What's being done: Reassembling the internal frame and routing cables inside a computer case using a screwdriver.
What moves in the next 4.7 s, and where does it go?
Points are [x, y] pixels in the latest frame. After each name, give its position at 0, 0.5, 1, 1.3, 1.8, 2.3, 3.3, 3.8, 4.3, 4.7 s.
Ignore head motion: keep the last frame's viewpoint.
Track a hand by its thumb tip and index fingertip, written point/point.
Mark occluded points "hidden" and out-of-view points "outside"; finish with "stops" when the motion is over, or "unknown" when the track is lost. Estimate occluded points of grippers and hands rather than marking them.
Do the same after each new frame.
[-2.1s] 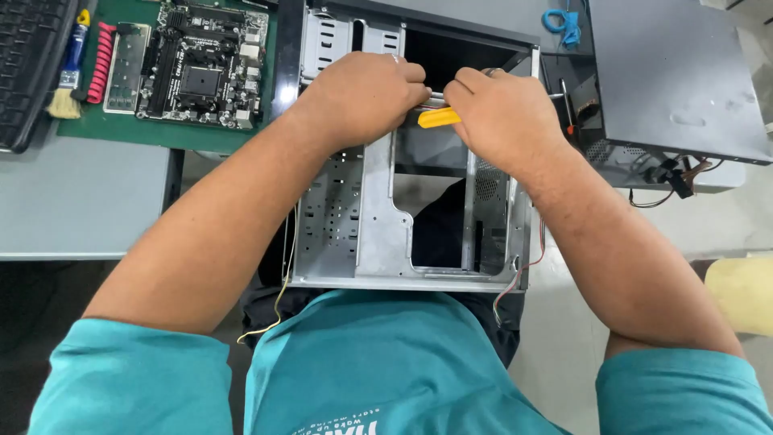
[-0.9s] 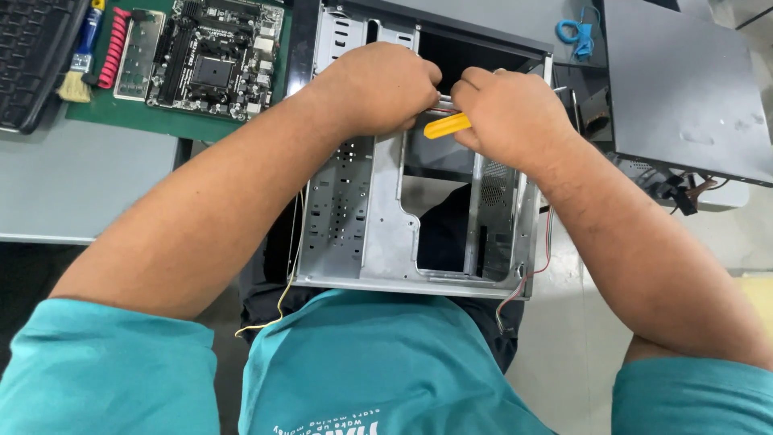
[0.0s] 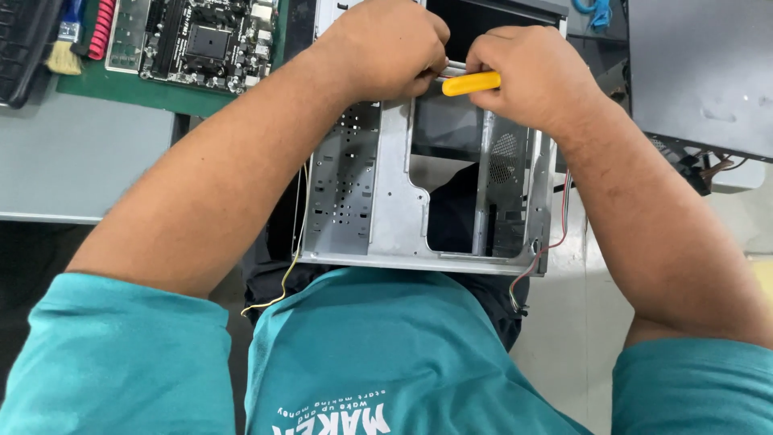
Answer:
yellow-handled screwdriver: [493, 80] [486, 83] [467, 94] [482, 78] [488, 90] [588, 7] [503, 12] [495, 12] [518, 19] [504, 23]
red and white ribbon cable: [454, 69] [455, 73] [450, 83] [459, 68] [458, 75] [464, 183] [467, 236] stops
left hand: [422, 70]/[419, 75] [423, 80]/[417, 81] [423, 87]/[420, 82] [429, 88]/[428, 79] [422, 102]/[425, 87] [457, 166]/[442, 144] [468, 223]/[422, 217] stops
right hand: [475, 95]/[481, 75] [481, 95]/[490, 74] [476, 108]/[480, 83] [479, 100]/[490, 88] [476, 113]/[485, 99] outside outside/[495, 21] outside/[492, 23] outside/[514, 22] outside/[509, 23]

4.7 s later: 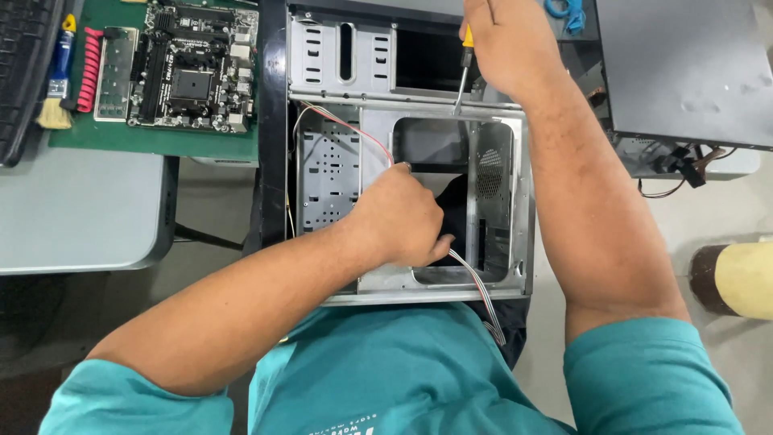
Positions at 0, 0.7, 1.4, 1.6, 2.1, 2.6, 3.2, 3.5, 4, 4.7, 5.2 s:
yellow-handled screwdriver: [469, 42] [472, 38] [457, 41] [461, 41] [490, 45] [463, 51] [459, 45] [453, 41] [437, 37] [431, 45] [446, 44]
right hand: outside/[473, 42] outside/[477, 24] [475, 14]/[470, 31] outside/[476, 23] outside/[493, 43] [470, 40]/[484, 43] outside/[461, 42] [463, 3]/[468, 27] outside/[460, 17] [454, 31]/[462, 45] outside/[465, 11]

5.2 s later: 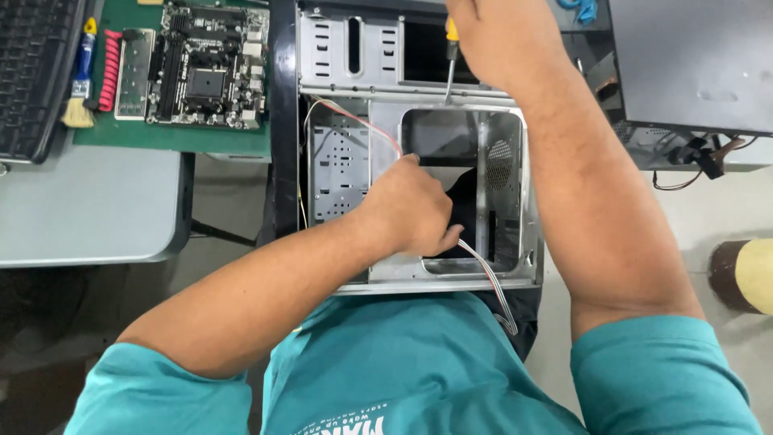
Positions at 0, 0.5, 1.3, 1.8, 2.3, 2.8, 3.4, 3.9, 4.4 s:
yellow-handled screwdriver: [453, 34] [450, 36] [422, 34] [428, 45] [425, 34] [441, 33] [436, 38] [433, 33] [458, 42]
right hand: outside/[472, 0] [471, 10]/[470, 27] outside/[431, 21] [424, 5]/[439, 45] [442, 13]/[427, 29] outside/[448, 31] outside/[445, 32] [452, 15]/[444, 43] [483, 37]/[473, 61]

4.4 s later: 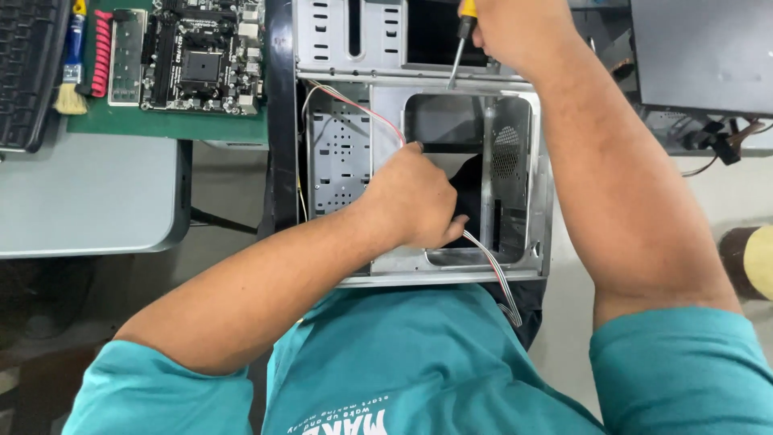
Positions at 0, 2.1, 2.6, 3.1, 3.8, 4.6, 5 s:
yellow-handled screwdriver: [466, 19] hidden hidden outside [500, 38] [561, 90] [565, 84]
red and white ribbon cable: [466, 234] [467, 233] [466, 233] [467, 223] [464, 233] [485, 199] [511, 193]
open computer case: [411, 135] [413, 135] [413, 136] [412, 125] [406, 135] [415, 141] [424, 149]
left hand: [467, 220]/[417, 222] [466, 218]/[419, 217] [467, 217]/[419, 215] [469, 212]/[423, 205] [465, 219]/[422, 213] [494, 206]/[457, 205] [512, 180]/[480, 187]

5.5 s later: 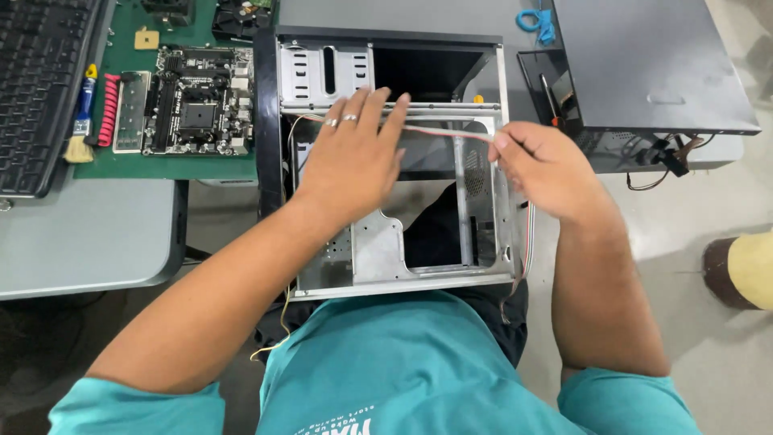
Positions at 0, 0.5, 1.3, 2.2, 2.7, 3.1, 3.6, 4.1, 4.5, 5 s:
red and white ribbon cable: [459, 133] [442, 128] [408, 124] [421, 117] [430, 120] [431, 119] [433, 118] [438, 116] [445, 121] [458, 120]
left hand: [401, 153]/[407, 105] [396, 188]/[386, 127] [385, 188]/[367, 132] [403, 195]/[386, 164] [413, 187]/[394, 162] [415, 190]/[390, 171] [415, 182]/[397, 147] [427, 175]/[405, 152] [433, 163]/[422, 152] [442, 168]/[438, 146]
right hand: [503, 136]/[492, 162] [480, 116]/[483, 113] [430, 129]/[427, 155] [457, 119]/[465, 134] [458, 114]/[479, 134] [457, 115]/[479, 121] [463, 111]/[477, 125] [462, 113]/[480, 121] [467, 118]/[476, 120] [479, 123]/[477, 121]

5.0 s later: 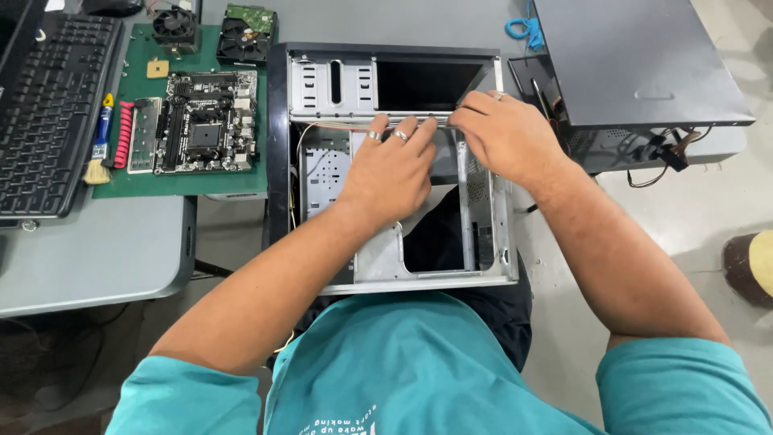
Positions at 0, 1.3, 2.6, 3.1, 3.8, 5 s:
red and white ribbon cable: [442, 123] [477, 127] [463, 124] [465, 124] [495, 136] [487, 130]
left hand: [429, 170]/[424, 149] [455, 161]/[455, 149] [383, 139]/[387, 129] [380, 137]/[383, 133] [464, 169]/[482, 143] [456, 147]/[472, 129]
right hand: [461, 125]/[460, 123] [507, 135]/[494, 128] [544, 168]/[527, 160] [517, 171]/[515, 163] [520, 176]/[517, 161] [505, 146]/[498, 140]

